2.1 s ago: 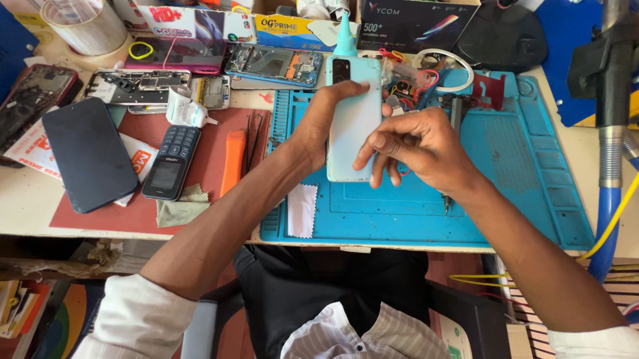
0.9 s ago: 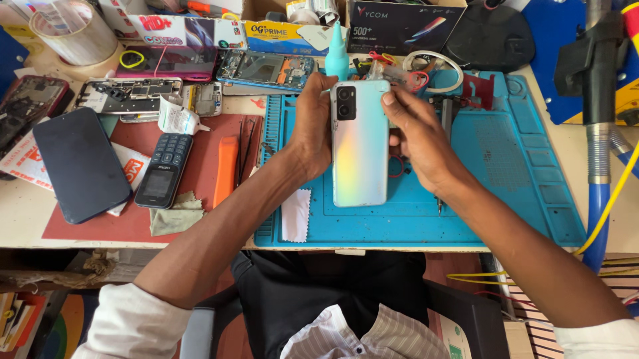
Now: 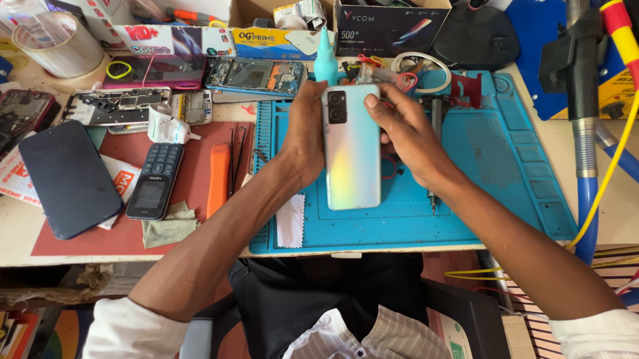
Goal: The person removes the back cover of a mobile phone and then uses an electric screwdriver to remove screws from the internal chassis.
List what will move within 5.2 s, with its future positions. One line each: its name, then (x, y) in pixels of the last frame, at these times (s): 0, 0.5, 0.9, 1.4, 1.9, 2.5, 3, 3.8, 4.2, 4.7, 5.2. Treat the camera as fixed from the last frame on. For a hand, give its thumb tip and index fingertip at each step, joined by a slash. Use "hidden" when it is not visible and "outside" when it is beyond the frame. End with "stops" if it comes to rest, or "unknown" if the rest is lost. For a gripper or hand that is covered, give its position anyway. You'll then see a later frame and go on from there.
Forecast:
light blue iridescent smartphone: (352, 148) (359, 149) (359, 151) (362, 152) (363, 150) (320, 147) (337, 120) (332, 128) (337, 127) (336, 128) (373, 119)
left hand: (322, 81)/(368, 92) (325, 68)/(388, 93) (347, 77)/(366, 84) (349, 80)/(361, 100) (346, 81)/(364, 106) (309, 71)/(319, 79) (260, 58)/(361, 82) (271, 51)/(363, 78) (277, 57)/(350, 72) (274, 57)/(348, 69) (320, 71)/(345, 87)
right hand: (368, 97)/(356, 98) (400, 72)/(377, 96) (384, 91)/(378, 91) (409, 73)/(385, 93) (385, 92)/(385, 102) (351, 147)/(341, 110) (361, 136)/(379, 97) (354, 144)/(370, 108) (357, 141)/(368, 105) (357, 134)/(365, 104) (382, 112)/(388, 89)

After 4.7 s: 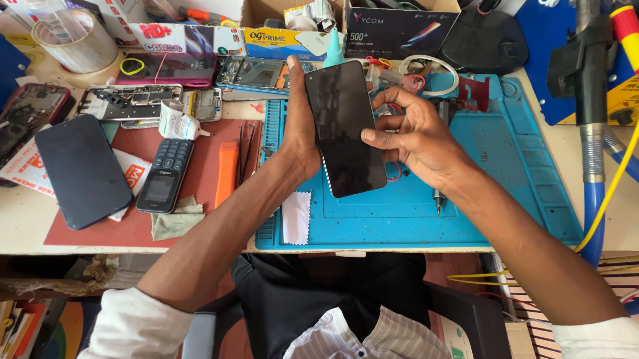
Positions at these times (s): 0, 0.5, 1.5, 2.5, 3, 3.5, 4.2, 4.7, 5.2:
light blue iridescent smartphone: (345, 130) (382, 122) (364, 138) (363, 140) (363, 142) (363, 143) (351, 139) (354, 131) (351, 129)
flat metal pry tool with white and green label: hidden hidden hidden (403, 141) (403, 141) (403, 141) (403, 141) (422, 88) (439, 84)
left hand: (287, 58)/(359, 72) (331, 72)/(355, 90) (328, 68)/(402, 107) (320, 66)/(396, 98) (318, 65)/(398, 98) (323, 68)/(394, 100) (370, 94)/(375, 99) (359, 80)/(386, 100) (347, 81)/(375, 99)
right hand: (366, 136)/(375, 106) (392, 114)/(399, 92) (413, 83)/(412, 89) (400, 88)/(399, 94) (412, 87)/(404, 83) (401, 89)/(391, 79) (392, 116)/(399, 104) (415, 91)/(409, 85) (404, 90)/(400, 83)

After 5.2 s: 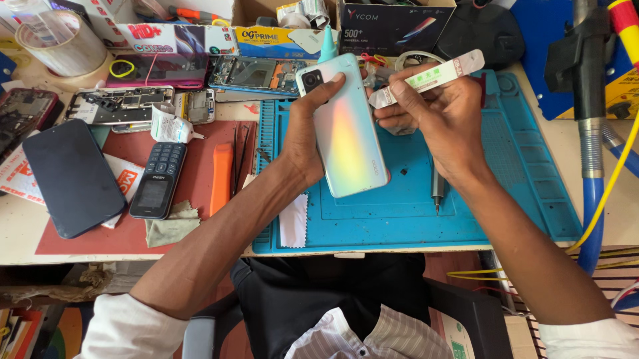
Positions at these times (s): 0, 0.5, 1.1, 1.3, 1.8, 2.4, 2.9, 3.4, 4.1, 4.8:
light blue iridescent smartphone: (343, 126) (344, 128) (345, 129) (346, 129) (345, 127) (337, 120) (334, 118) (323, 107) (340, 80) (334, 191)
flat metal pry tool with white and green label: (427, 79) (428, 80) (426, 79) (417, 82) (409, 88) (399, 93) (398, 93) (394, 96) (414, 63) (365, 99)
left hand: (338, 77)/(367, 95) (340, 79)/(367, 94) (352, 86)/(364, 91) (354, 88)/(364, 90) (349, 85)/(364, 84) (337, 77)/(351, 75) (334, 76)/(346, 71) (316, 66)/(328, 56) (234, 57)/(339, 19) (379, 180)/(391, 149)
right hand: (396, 85)/(392, 78) (393, 86)/(392, 77) (392, 88)/(392, 79) (394, 88)/(389, 84) (390, 94)/(386, 93) (381, 105)/(373, 106) (372, 118)/(367, 116) (371, 119)/(365, 121) (392, 95)/(383, 75) (377, 147)/(370, 139)

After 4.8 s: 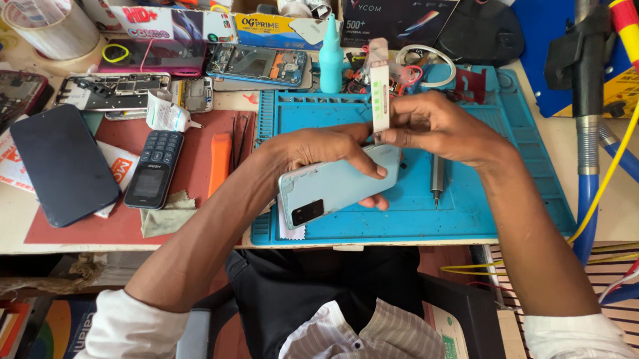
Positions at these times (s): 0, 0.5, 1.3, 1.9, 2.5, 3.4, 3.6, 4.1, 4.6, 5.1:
light blue iridescent smartphone: (338, 184) (345, 180) (354, 165) (356, 166) (359, 164) (359, 160) (358, 158) (356, 150) (359, 141) (356, 137)
flat metal pry tool with white and green label: (379, 90) (396, 79) (417, 63) (417, 69) (422, 68) (427, 66) (426, 66) (430, 63) (442, 70) (438, 72)
left hand: (385, 175)/(396, 144) (382, 172)/(406, 151) (392, 134)/(412, 119) (396, 119)/(411, 99) (396, 112)/(405, 93) (390, 103)/(408, 80) (389, 101)/(408, 78) (378, 94)/(402, 84) (388, 91)/(396, 80) (381, 85)/(388, 81)
right hand: (383, 142)/(376, 133) (390, 126)/(385, 123) (404, 105)/(395, 100) (403, 97)/(393, 90) (405, 94)/(396, 88) (407, 94)/(397, 86) (407, 94)/(399, 88) (408, 94)/(400, 86) (416, 88)/(413, 85) (411, 87)/(406, 86)

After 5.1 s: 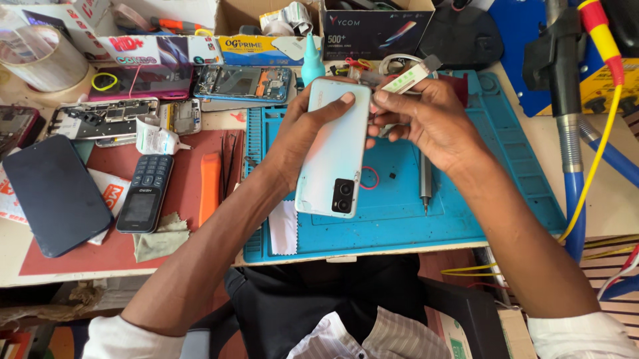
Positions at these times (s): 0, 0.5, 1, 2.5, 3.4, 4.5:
light blue iridescent smartphone: (333, 149) (331, 145) (328, 142) (322, 134) (314, 110) (326, 128)
flat metal pry tool with white and green label: (406, 80) (398, 88) (390, 93) (377, 104) (385, 105) (404, 90)
left hand: (351, 97)/(360, 92) (348, 98)/(351, 94) (341, 94)/(339, 87) (321, 85)/(322, 86) (255, 72)/(275, 58) (324, 90)/(337, 86)
right hand: (382, 96)/(378, 95) (377, 104)/(370, 99) (371, 110)/(365, 105) (362, 127)/(358, 124) (360, 134)/(359, 124) (374, 101)/(367, 97)

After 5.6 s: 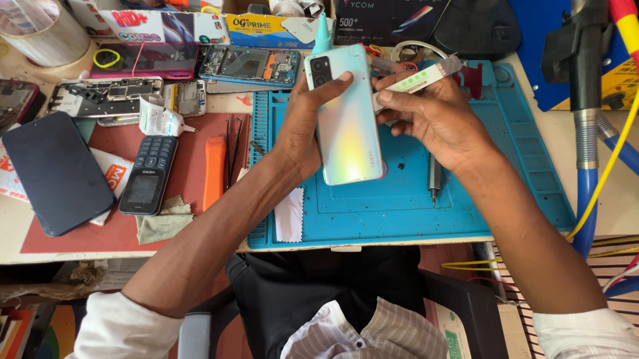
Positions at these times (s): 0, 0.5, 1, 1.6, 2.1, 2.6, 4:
light blue iridescent smartphone: (344, 115) (351, 119) (354, 123) (354, 129) (353, 132) (353, 133) (342, 124)
flat metal pry tool with white and green label: (417, 81) (422, 75) (424, 69) (429, 68) (427, 68) (428, 68) hidden
left hand: (347, 79)/(345, 66) (365, 95)/(358, 63) (371, 107)/(361, 62) (375, 113)/(367, 60) (370, 116)/(375, 58) (378, 113)/(379, 67) (369, 93)/(377, 89)
right hand: (386, 97)/(381, 87) (393, 88)/(387, 79) (397, 85)/(396, 73) (401, 80)/(401, 71) (397, 85)/(396, 72) (395, 86)/(395, 73) (378, 106)/(372, 121)

